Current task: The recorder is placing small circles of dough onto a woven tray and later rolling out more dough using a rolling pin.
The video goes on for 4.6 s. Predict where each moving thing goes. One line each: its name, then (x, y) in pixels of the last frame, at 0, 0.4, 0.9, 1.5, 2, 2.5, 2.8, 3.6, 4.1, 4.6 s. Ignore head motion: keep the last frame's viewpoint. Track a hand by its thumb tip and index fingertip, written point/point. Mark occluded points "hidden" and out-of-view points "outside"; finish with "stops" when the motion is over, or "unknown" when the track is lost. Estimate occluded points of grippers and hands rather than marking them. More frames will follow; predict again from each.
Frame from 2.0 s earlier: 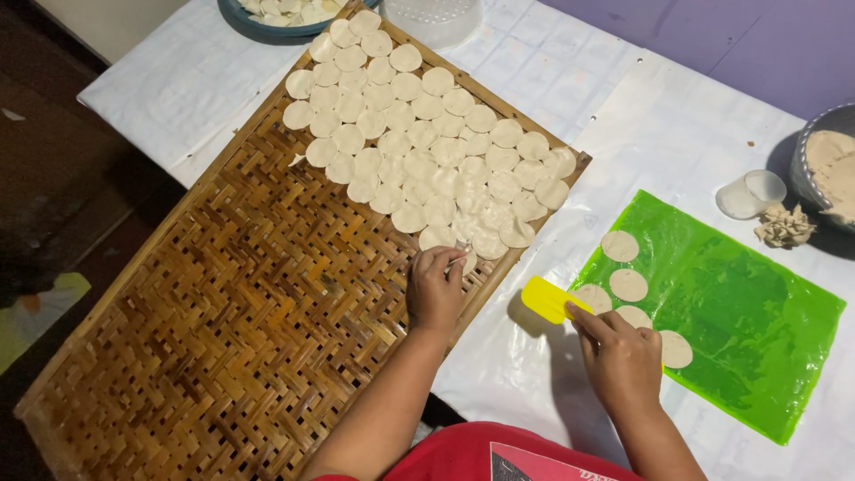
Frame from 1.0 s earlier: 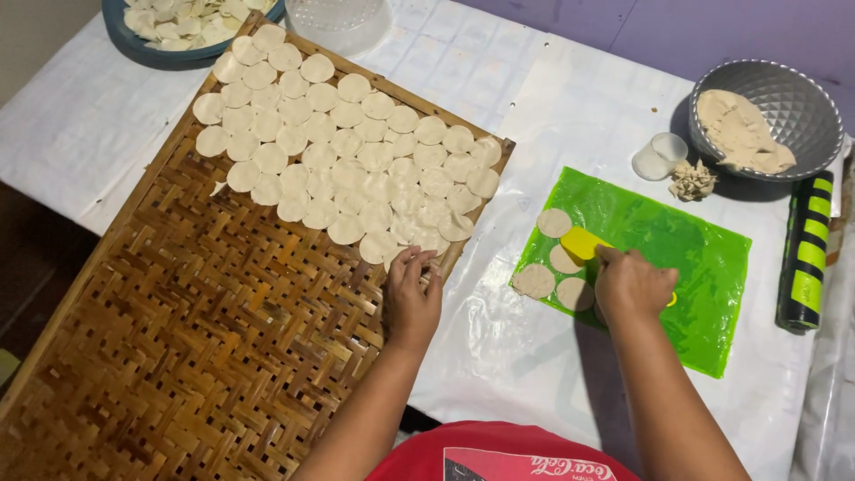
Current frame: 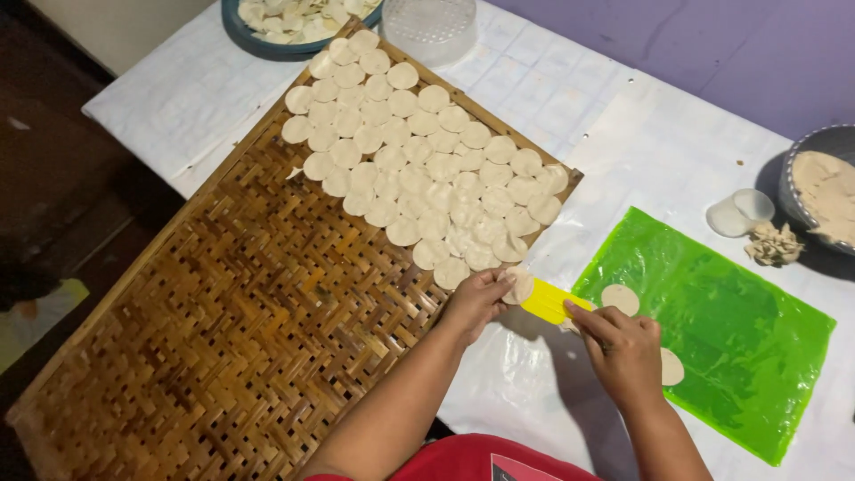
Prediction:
yellow plastic spatula: (561, 307) (549, 306) (563, 307) (655, 309) (720, 391) (713, 374) (711, 355) (651, 352) (632, 341) (624, 341)
small dough circle: (517, 285) (433, 280) (415, 274) stops
small dough circle: (669, 366) (669, 366) (669, 366) (669, 366) (669, 366) (669, 366) (669, 366) (607, 334) (463, 282) (400, 255)
left hand: (510, 277)/(519, 276) (444, 280)/(438, 273) (419, 279)/(410, 263) (408, 270)/(376, 241) (552, 330)/(537, 283) (578, 352)/(571, 306) (572, 352)/(565, 309) (585, 313)/(600, 323) (462, 280)/(460, 275) (393, 250)/(392, 246)
right hand: (580, 328)/(568, 308) (566, 329)/(558, 309) (580, 331)/(576, 313) (664, 331)/(665, 314) (735, 410)/(732, 395) (725, 393)/(722, 380) (731, 375)/(720, 358) (671, 371)/(664, 350) (654, 363)/(645, 342) (644, 362)/(638, 342)

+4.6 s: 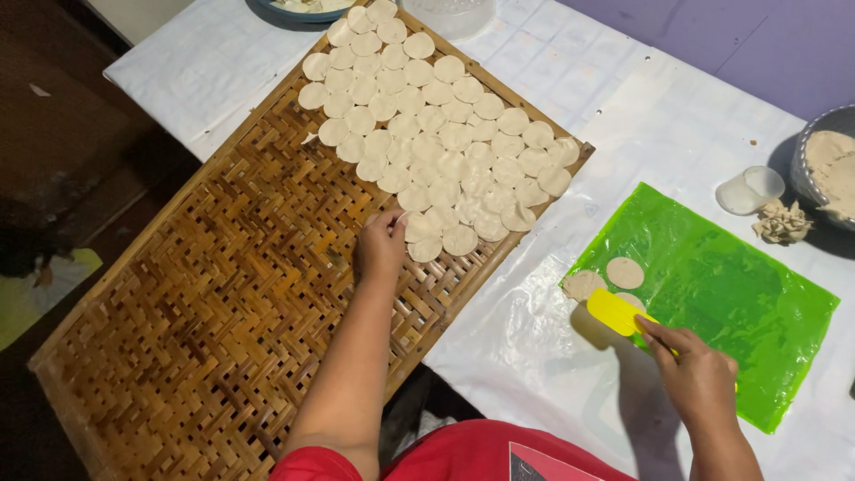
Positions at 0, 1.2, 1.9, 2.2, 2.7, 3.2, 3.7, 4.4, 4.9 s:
yellow plastic spatula: (628, 321) (672, 300) (597, 299) (569, 296) (584, 300) (630, 312) (678, 345) (654, 312) (594, 316)
small dough circle: (624, 273) (624, 273) (549, 280) (497, 263) (387, 207) (383, 205) stops
small dough circle: (631, 303) (631, 303) (631, 303) (631, 303) (631, 303) (631, 303) (631, 303) (618, 287) (546, 296)
left hand: (404, 221)/(403, 217) (493, 242)/(484, 221) (531, 261)/(550, 274) (497, 257)/(498, 250) (391, 209)/(388, 203) (383, 205)/(375, 191) (502, 250)/(493, 227) (549, 277)/(552, 269) (543, 282)/(543, 282)
right hand: (647, 341)/(642, 322) (688, 317)/(680, 304) (613, 318)/(606, 299) (588, 317)/(578, 297) (602, 317)/(596, 301) (645, 333)/(644, 314) (692, 365)/(692, 353) (667, 330)/(665, 311) (614, 338)/(603, 319)

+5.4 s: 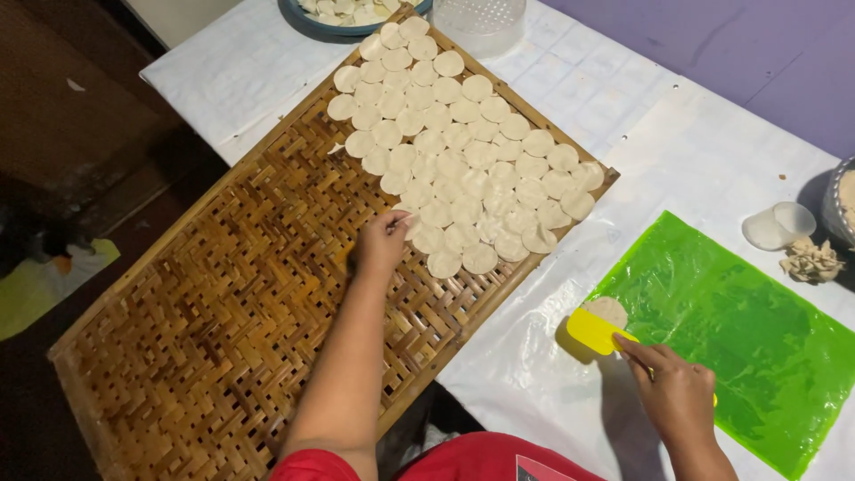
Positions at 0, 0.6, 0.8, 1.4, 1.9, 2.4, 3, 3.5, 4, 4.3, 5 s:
yellow plastic spatula: (608, 338) (619, 338) (677, 337) (644, 328) (603, 321) (568, 301) (537, 292) (547, 302) (507, 310) (497, 315) (527, 266)
woven bamboo tray: (329, 259) (329, 259) (329, 259) (329, 259) (329, 259) (329, 259) (329, 259) (329, 259) (312, 252) (303, 248) (337, 223)
small dough circle: (406, 218) (382, 202) (382, 199) (374, 201) stops
small dough circle: (605, 313) (605, 313) (605, 313) (601, 301) (563, 300) (406, 218) (363, 181) (362, 179) (401, 149) stops
left hand: (411, 224)/(411, 218) (372, 195)/(373, 195) (374, 195)/(355, 186) (500, 251)/(499, 233) (552, 292)/(560, 300) (411, 215)/(406, 208) (358, 178)/(354, 176) (345, 150)/(331, 152) (278, 141)/(254, 138) (249, 133)/(255, 135) (309, 99)/(303, 93)
right hand: (625, 360)/(619, 340) (637, 361)/(633, 341) (687, 363)/(688, 346) (656, 352)/(651, 337) (613, 343)/(608, 324) (586, 325)/(582, 305) (557, 314)/(553, 296) (528, 329)/(534, 318) (497, 332)/(492, 341) (483, 336)/(480, 339) (517, 291)/(521, 300)

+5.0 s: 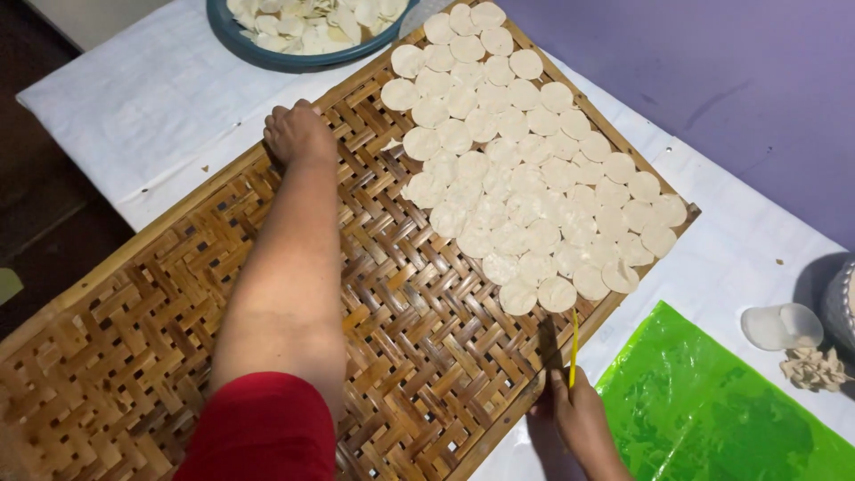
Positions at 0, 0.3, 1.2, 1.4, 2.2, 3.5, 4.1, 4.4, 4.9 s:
yellow plastic spatula: (574, 350) (563, 350) outside outside stops
woven bamboo tray: (350, 287) (350, 283) (422, 271) stops
lump of dough scraps: (814, 367) (814, 367) (814, 367) (814, 367) (792, 393) hidden (814, 442) (783, 455) (806, 467)
left hand: (318, 126)/(310, 117) (315, 139)/(303, 110) outside/(669, 419) (679, 480)/(668, 410) (695, 433)/(677, 388) (825, 433)/(825, 376) (799, 381)/(788, 325) (783, 385)/(781, 346) (761, 462)/(769, 408)
right hand: (556, 373)/(556, 380) (557, 379)/(564, 380) outside outside (796, 432)/(795, 391) outside outside (843, 451)/outside outside

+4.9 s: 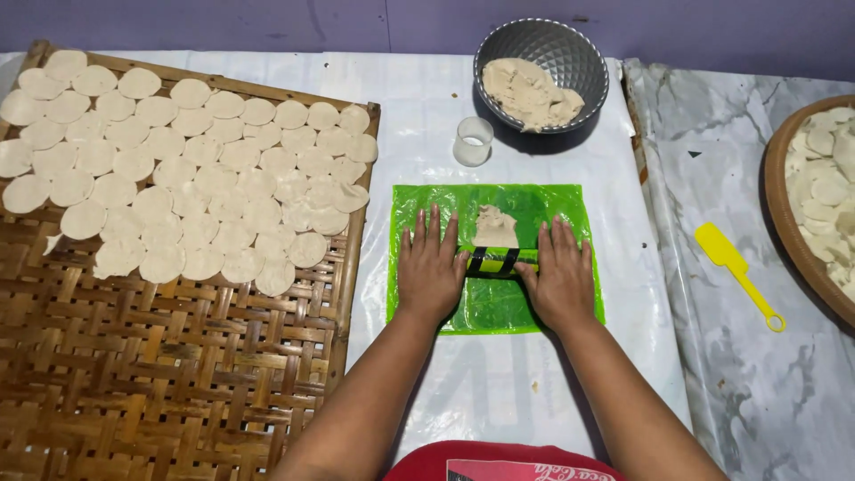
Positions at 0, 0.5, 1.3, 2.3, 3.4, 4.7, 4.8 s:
green and black striped rolling pin: (496, 262) (492, 220) (482, 222) (490, 254) (490, 268) (494, 189) (492, 191)
lump of dough scraps: (496, 234) (495, 235) (482, 217) (485, 230) (487, 254) stops
left hand: (466, 251)/(452, 213) (456, 172)/(440, 142) (449, 204)/(429, 174) (446, 207)/(419, 179) (441, 291)/(439, 261) (457, 217)/(462, 182) (464, 221)/(457, 184)
right hand: (518, 264)/(545, 226) (518, 186)/(528, 161) (510, 206)/(517, 182) (517, 202)/(531, 182) (521, 295)/(526, 260) (508, 210)/(522, 183) (506, 199)/(521, 170)

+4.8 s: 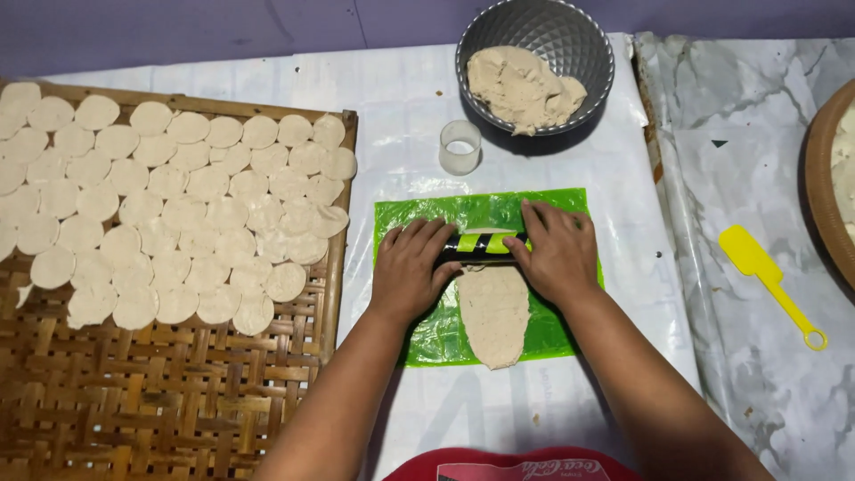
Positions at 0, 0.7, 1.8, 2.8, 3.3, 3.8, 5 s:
green and black striped rolling pin: (485, 247) (480, 235) (481, 294) (485, 359) (489, 344) (486, 234) (482, 209)
lump of dough scraps: (492, 297) (488, 293) (483, 290) (480, 308) (486, 323) (493, 295) (489, 290)
left hand: (459, 266)/(450, 224) (446, 211)/(435, 193) (434, 273)/(419, 233) (451, 352)/(427, 307) (423, 357)/(435, 328) (440, 203)/(421, 170) (445, 187)/(427, 164)
right hand: (508, 236)/(525, 200) (505, 199)/(523, 167) (514, 268)/(516, 237) (511, 351)/(518, 306) (541, 358)/(541, 327) (514, 203)/(535, 184) (511, 190)/(528, 178)

